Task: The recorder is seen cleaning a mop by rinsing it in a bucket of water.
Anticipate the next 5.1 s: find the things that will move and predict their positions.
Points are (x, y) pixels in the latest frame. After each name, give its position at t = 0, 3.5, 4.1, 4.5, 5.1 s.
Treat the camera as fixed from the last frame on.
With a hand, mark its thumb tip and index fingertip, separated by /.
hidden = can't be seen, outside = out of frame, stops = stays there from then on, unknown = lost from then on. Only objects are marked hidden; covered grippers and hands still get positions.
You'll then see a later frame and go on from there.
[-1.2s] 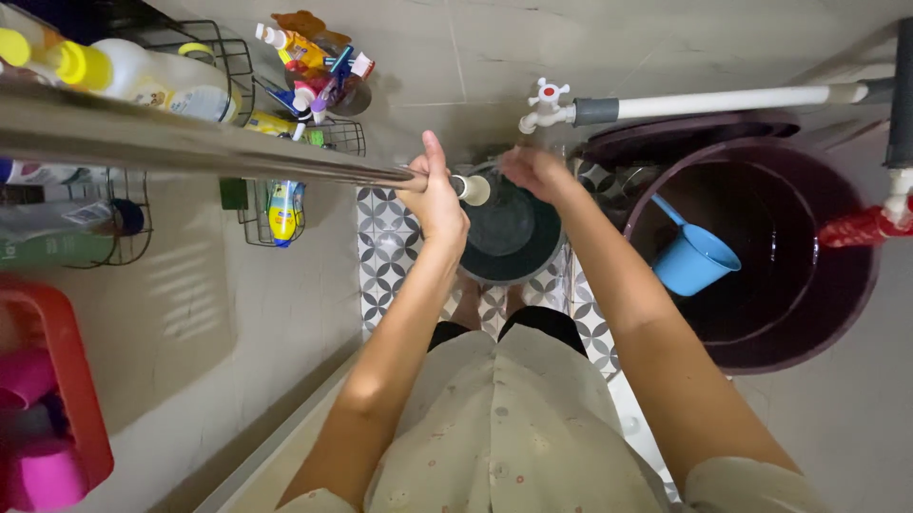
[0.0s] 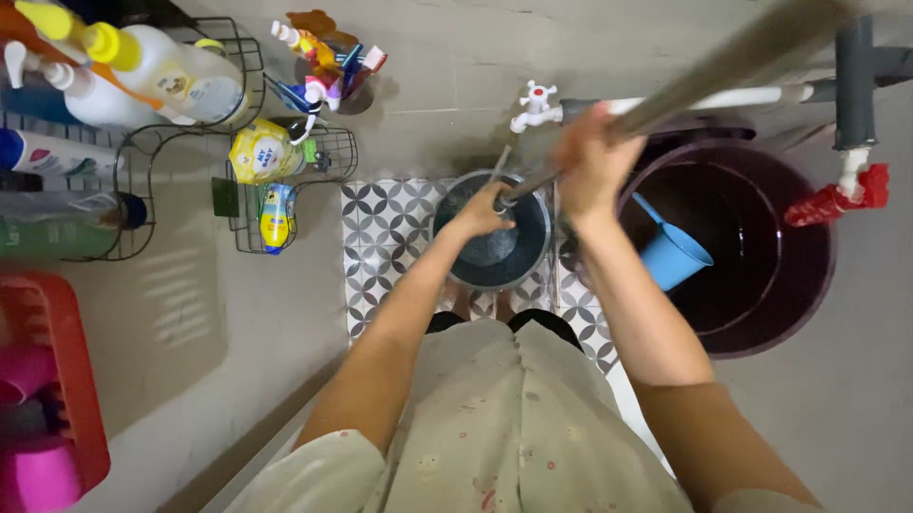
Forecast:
mop with metal handle: (578, 160) (575, 224) (540, 111) (510, 100) (410, 143)
left hand: (508, 219)/(506, 192) (512, 201)/(517, 204) (533, 158)/(525, 146) (524, 139)/(519, 130) (441, 119)/(448, 147)
right hand: (601, 106)/(588, 149) (806, 158)/(772, 193) (528, 57)/(551, 85) (474, 83)/(492, 97) (533, 152)/(526, 151)

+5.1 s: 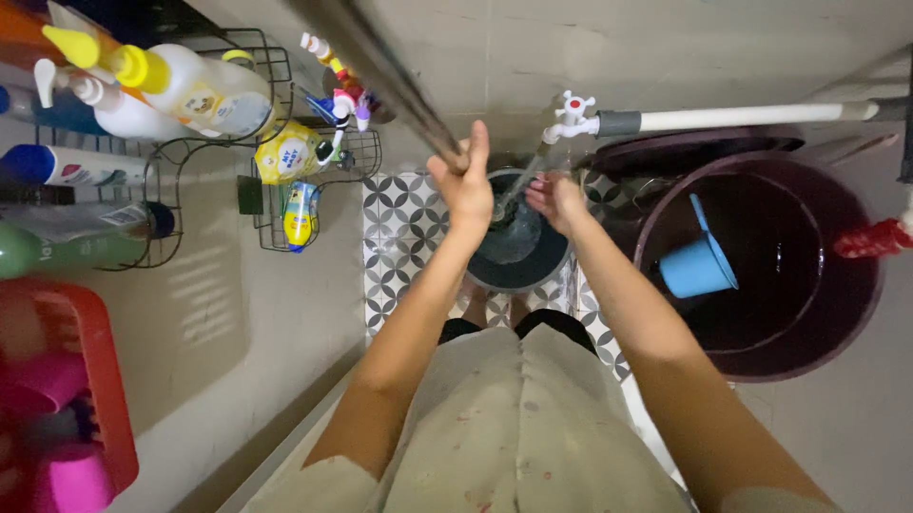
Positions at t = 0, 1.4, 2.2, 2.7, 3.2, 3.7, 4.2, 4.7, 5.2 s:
mop with metal handle: (445, 148) (441, 278) (431, 138) (486, 136) (498, 117) (465, 127) (424, 174) (420, 160) (425, 162)
left hand: (480, 128)/(481, 156) (325, 431)/(225, 450) (466, 97)/(456, 159) (511, 119)/(498, 158) (518, 93)/(509, 124) (494, 101)/(481, 139) (466, 154)/(472, 183) (450, 129)/(457, 171) (463, 124)/(458, 178)
right hand: (550, 173)/(543, 171) (526, 190)/(515, 194) (540, 160)/(527, 162) (543, 146)/(532, 148) (548, 144)/(530, 143) (538, 150)/(522, 149) (541, 159)/(527, 156) (550, 155)/(529, 152) (542, 157)/(524, 155)

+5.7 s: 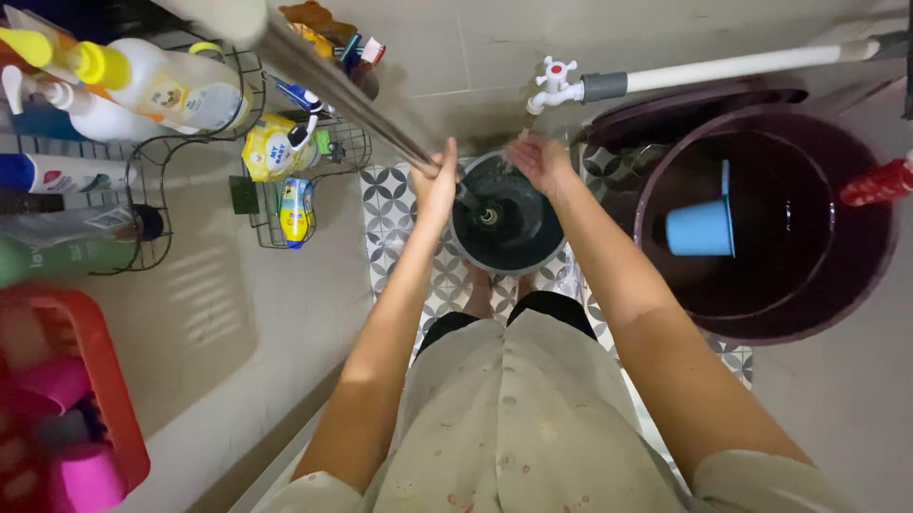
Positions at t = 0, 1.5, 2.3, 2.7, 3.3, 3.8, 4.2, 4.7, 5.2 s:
mop with metal handle: (421, 160) (415, 155) (420, 194) (424, 210) (423, 193) (438, 162) (442, 157) (419, 162) (435, 116)
left hand: (451, 140)/(451, 174) (443, 122)/(444, 167) (462, 174)/(470, 196) (468, 184)/(475, 206) (469, 177)/(472, 191) (481, 167)/(484, 165) (485, 157)/(482, 164) (455, 141)/(461, 173) (463, 86)/(458, 126)
right hand: (538, 136)/(522, 137) (534, 145)/(514, 146) (541, 156)/(524, 155) (543, 150)/(526, 150) (536, 146)/(519, 148) (540, 137)/(523, 136) (539, 134)/(522, 133) (546, 127)/(528, 126) (541, 118)/(524, 119)

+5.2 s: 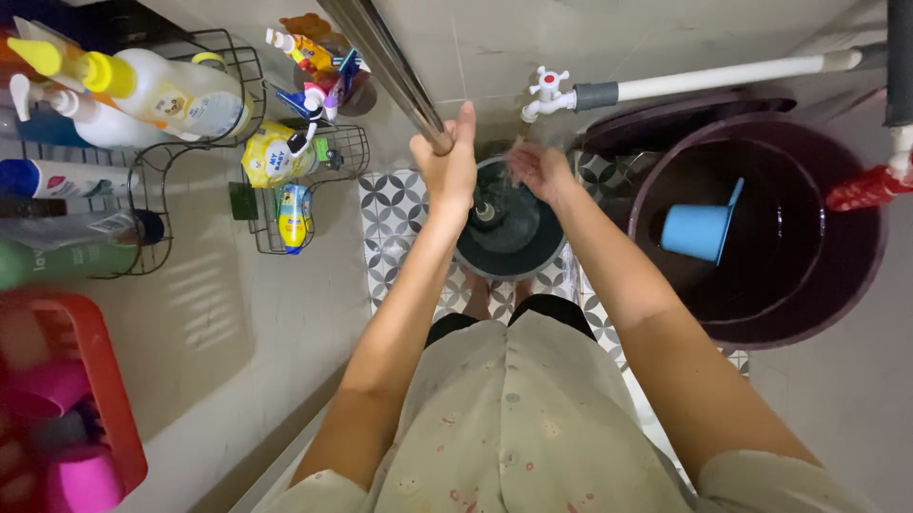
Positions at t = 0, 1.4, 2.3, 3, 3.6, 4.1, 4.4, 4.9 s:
mop with metal handle: (435, 134) (489, 155) (474, 155) (469, 163) (461, 165) (440, 169) (438, 154) (415, 161)
left hand: (463, 106)/(457, 144) (510, 168)/(503, 188) (503, 162)/(495, 183) (496, 170)/(491, 190) (490, 171)/(482, 189) (474, 155)/(465, 184) (467, 130)/(460, 160) (440, 140)/(435, 164)
right hand: (533, 143)/(517, 144) (528, 158)/(513, 155) (537, 156)/(529, 154) (535, 155)/(529, 153) (528, 155)/(519, 159) (526, 158)/(513, 156) (525, 153)/(511, 154) (517, 156)/(501, 157)

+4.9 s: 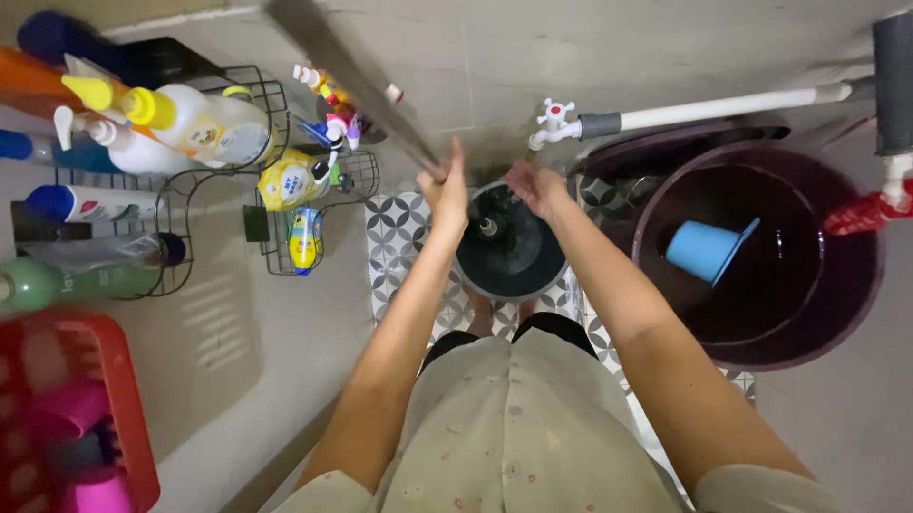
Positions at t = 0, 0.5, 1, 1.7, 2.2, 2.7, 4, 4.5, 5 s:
mop with metal handle: (431, 165) (423, 187) (441, 183) (424, 194) (378, 288) (399, 290) (465, 153) (486, 141) (505, 123)
left hand: (456, 145)/(450, 168) (460, 182)/(460, 202) (468, 174)/(475, 194) (450, 165)/(453, 211) (313, 253)/(344, 305) (38, 291)/(89, 342) (494, 153)/(489, 170) (525, 140)/(519, 168) (546, 125)/(533, 132)
right hand: (530, 162)/(514, 163) (522, 181)/(516, 182) (518, 176)/(510, 177) (503, 195)/(493, 189) (481, 265)/(471, 242) (476, 242)/(474, 233) (478, 196)/(480, 183) (492, 174)/(491, 180) (495, 161)/(498, 141)

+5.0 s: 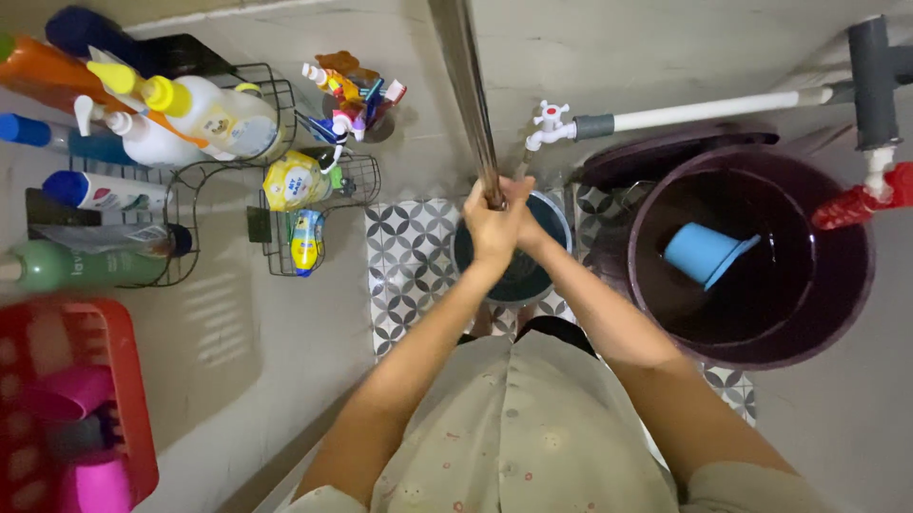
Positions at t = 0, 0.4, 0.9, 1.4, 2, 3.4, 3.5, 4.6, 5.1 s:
mop with metal handle: (486, 174) (478, 167) (486, 170) (462, 173) (501, 168) (502, 147) (501, 146) (519, 143) (432, 172)
left hand: (522, 178)/(511, 184) (512, 224)/(500, 226) (521, 201)/(511, 210) (489, 162)/(486, 207) (521, 168)/(506, 197) (524, 148)/(507, 183) (532, 158)/(507, 190) (547, 175)/(526, 183) (471, 171)/(468, 204)
right hand: (479, 207)/(481, 188) (476, 234)/(476, 194) (481, 235)/(479, 203) (470, 244)/(474, 226) (489, 216)/(489, 212) (475, 210)/(481, 199) (473, 220)/(480, 203) (481, 227)/(479, 203) (543, 171)/(540, 141)

